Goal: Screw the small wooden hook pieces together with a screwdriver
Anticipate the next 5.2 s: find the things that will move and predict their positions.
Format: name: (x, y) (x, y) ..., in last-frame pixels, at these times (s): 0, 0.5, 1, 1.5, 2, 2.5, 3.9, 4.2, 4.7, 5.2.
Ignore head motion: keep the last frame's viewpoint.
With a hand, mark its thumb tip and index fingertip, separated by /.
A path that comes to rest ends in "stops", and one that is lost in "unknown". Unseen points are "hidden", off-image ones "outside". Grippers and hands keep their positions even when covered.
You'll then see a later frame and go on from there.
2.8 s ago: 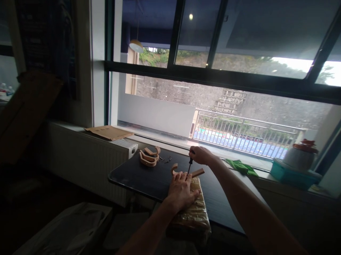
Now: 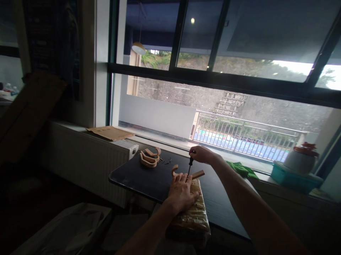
left hand: (201, 191)/(192, 176) (200, 191)/(192, 176) (200, 191)/(192, 176) (200, 192)/(192, 176) (200, 192)/(192, 176) (201, 192)/(193, 176) (202, 200)/(195, 180) (202, 198)/(193, 178) stops

